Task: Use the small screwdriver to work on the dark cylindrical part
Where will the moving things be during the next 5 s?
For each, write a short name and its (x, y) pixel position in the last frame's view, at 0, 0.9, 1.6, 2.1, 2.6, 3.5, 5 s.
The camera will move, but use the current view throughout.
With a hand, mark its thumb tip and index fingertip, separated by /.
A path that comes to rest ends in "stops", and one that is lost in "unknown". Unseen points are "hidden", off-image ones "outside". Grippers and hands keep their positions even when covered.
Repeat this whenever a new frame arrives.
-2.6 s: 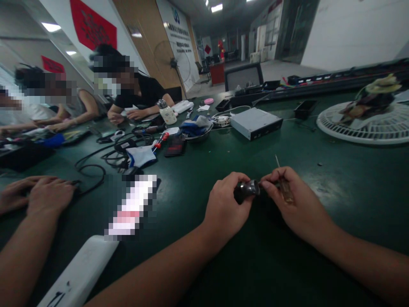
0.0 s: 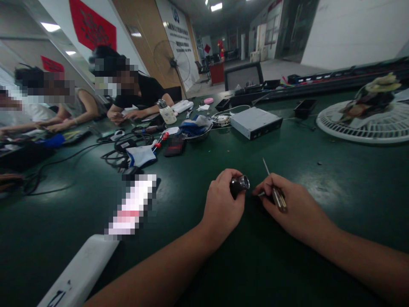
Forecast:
small screwdriver with amber handle: (274, 188) (282, 181) (287, 196) (285, 191) stops
dark cylindrical part with metal end: (238, 185) (246, 195) (239, 189) stops
left hand: (240, 191)/(242, 180) (248, 197)/(255, 190) (240, 193)/(244, 183) (240, 192)/(244, 183) (240, 192)/(243, 184) (241, 193)/(244, 185) (239, 191)/(246, 182)
right hand: (266, 198)/(269, 198) (258, 193)/(271, 187) (290, 180)/(271, 202) (283, 176)/(271, 199) (274, 176)/(273, 202) (274, 176)/(270, 201) (275, 174)/(270, 196)

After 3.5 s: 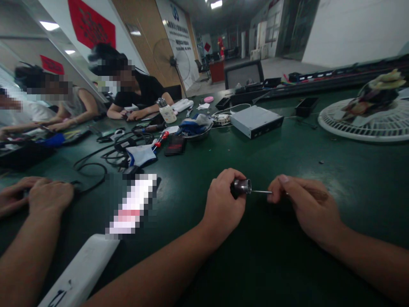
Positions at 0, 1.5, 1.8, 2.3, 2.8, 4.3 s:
small screwdriver with amber handle: (288, 194) (287, 192) (286, 192) (285, 185) (286, 187) (269, 190)
left hand: (243, 192)/(246, 183) (241, 190)/(248, 181) (239, 188)/(246, 179) (240, 188)/(245, 178) (239, 188)/(247, 181) (234, 190)/(245, 181)
right hand: (278, 174)/(273, 200) (279, 172)/(273, 195) (278, 173)/(272, 196) (282, 170)/(274, 192) (277, 173)/(271, 196) (277, 203)/(263, 197)

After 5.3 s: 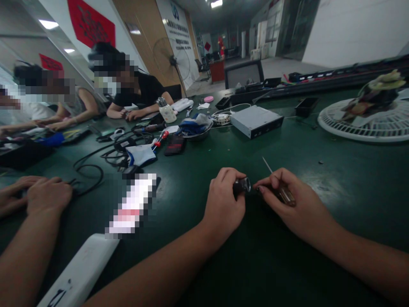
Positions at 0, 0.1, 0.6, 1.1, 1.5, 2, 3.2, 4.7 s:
small screwdriver with amber handle: (281, 184) (285, 181) (289, 176) (283, 178) (284, 196) (286, 195) (284, 190) (283, 182)
dark cylindrical part with metal end: (240, 186) (242, 187) (246, 191) (246, 188) (236, 186) (239, 189) (241, 187) (246, 193)
left hand: (238, 191)/(247, 181) (240, 191)/(249, 182) (249, 194)/(258, 185) (245, 191)/(253, 182) (236, 191)/(240, 180) (238, 191)/(244, 184) (239, 192)/(249, 184) (248, 196)/(258, 188)
right hand: (261, 189)/(274, 191) (263, 186)/(278, 185) (263, 188)/(281, 182) (264, 182)/(270, 179) (303, 178)/(272, 198) (290, 178)/(270, 200) (281, 172)/(271, 196) (260, 192)/(276, 189)

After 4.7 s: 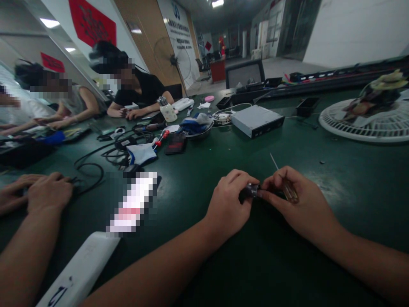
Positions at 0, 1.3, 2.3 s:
small screwdriver with amber handle: (284, 182) (287, 192) (288, 192)
dark cylindrical part with metal end: (247, 192) (240, 187) (241, 187)
left hand: (249, 195)/(259, 187) (239, 191)/(246, 180) (241, 190)/(248, 181)
right hand: (261, 191)/(276, 188) (283, 178)/(265, 195) (282, 175)/(273, 198)

